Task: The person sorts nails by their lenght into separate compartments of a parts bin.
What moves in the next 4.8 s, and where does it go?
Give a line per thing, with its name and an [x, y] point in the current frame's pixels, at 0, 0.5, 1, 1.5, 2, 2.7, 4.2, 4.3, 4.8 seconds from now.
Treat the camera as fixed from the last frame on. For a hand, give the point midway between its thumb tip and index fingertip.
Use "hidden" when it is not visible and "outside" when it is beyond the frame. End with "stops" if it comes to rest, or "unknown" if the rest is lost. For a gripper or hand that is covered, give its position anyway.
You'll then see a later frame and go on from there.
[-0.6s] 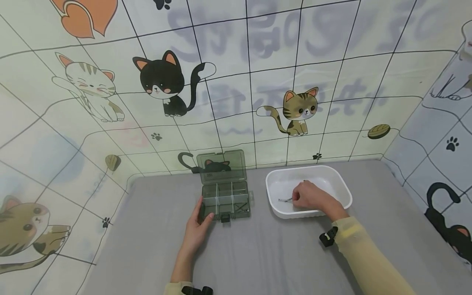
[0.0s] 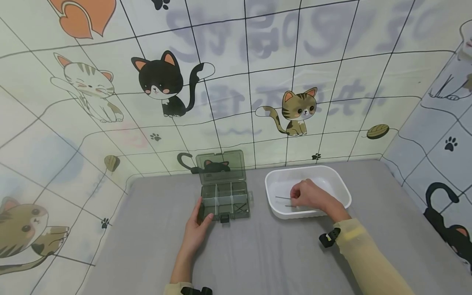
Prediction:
long thin nail: [283, 197] [279, 195] [267, 194] [256, 197] [248, 197] [242, 197] hidden hidden hidden
right hand: [297, 202] [294, 199] [282, 199] [269, 199] [261, 200] [253, 198] [305, 198] stops

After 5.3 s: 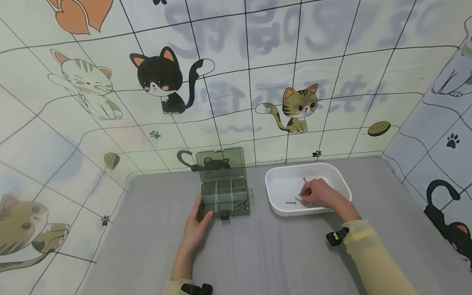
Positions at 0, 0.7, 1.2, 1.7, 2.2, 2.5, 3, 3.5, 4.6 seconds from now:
right hand: [305, 200] [306, 202] [307, 204] [307, 203] [303, 207] [304, 209] [307, 205] [316, 206] [322, 194]

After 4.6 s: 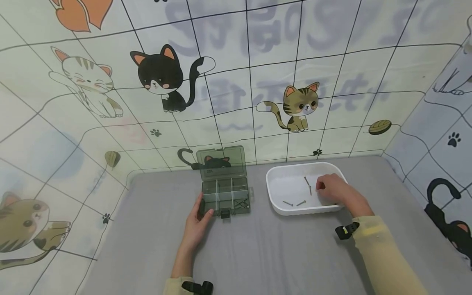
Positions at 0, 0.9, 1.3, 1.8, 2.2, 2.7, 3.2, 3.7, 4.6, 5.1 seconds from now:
short brass-colored nail: [310, 190] [310, 190] [310, 189] [310, 189] [310, 189] [306, 184] [297, 183] [289, 186] [262, 186] [247, 189]
right hand: [323, 193] [315, 194] [318, 194] [316, 193] [317, 193] [312, 189] [303, 187] [295, 189] [268, 189] [252, 191]

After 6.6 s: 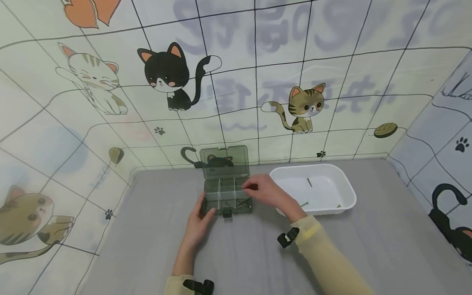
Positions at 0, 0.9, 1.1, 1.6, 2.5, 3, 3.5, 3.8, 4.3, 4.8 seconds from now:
short silver nail: [305, 204] [305, 204] [305, 204] [305, 204] [303, 205] [302, 201] [299, 193] [294, 192] [279, 190] [260, 192]
right hand: [246, 191] [286, 191] [293, 190] [305, 200] [308, 207] [307, 203] [305, 195] [300, 193] [285, 192] [265, 193]

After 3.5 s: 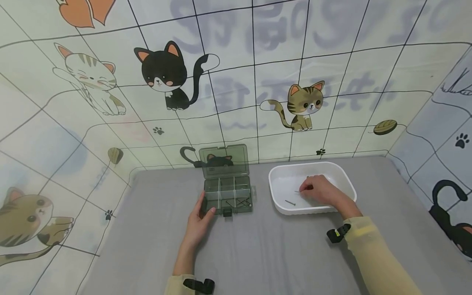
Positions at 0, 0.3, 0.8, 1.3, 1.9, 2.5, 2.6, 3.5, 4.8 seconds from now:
short silver nail: [299, 192] [293, 190] [279, 189] [259, 191] [242, 195] [231, 197] [229, 198] hidden hidden
right hand: [304, 193] [300, 192] [285, 190] [265, 192] [247, 196] [235, 199] [233, 199] [261, 191] [294, 204]

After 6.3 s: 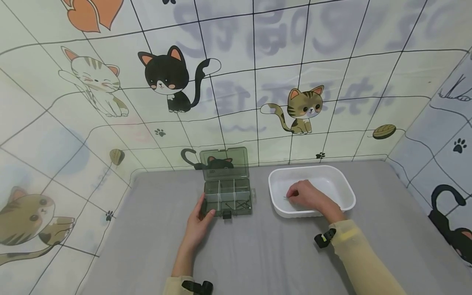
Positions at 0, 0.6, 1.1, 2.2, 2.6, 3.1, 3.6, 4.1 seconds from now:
short silver nail: [286, 197] [281, 192] [270, 189] [230, 193] [225, 195] hidden hidden hidden
right hand: [291, 200] [286, 195] [275, 191] [233, 195] [229, 197] [251, 192] [276, 186] [299, 188]

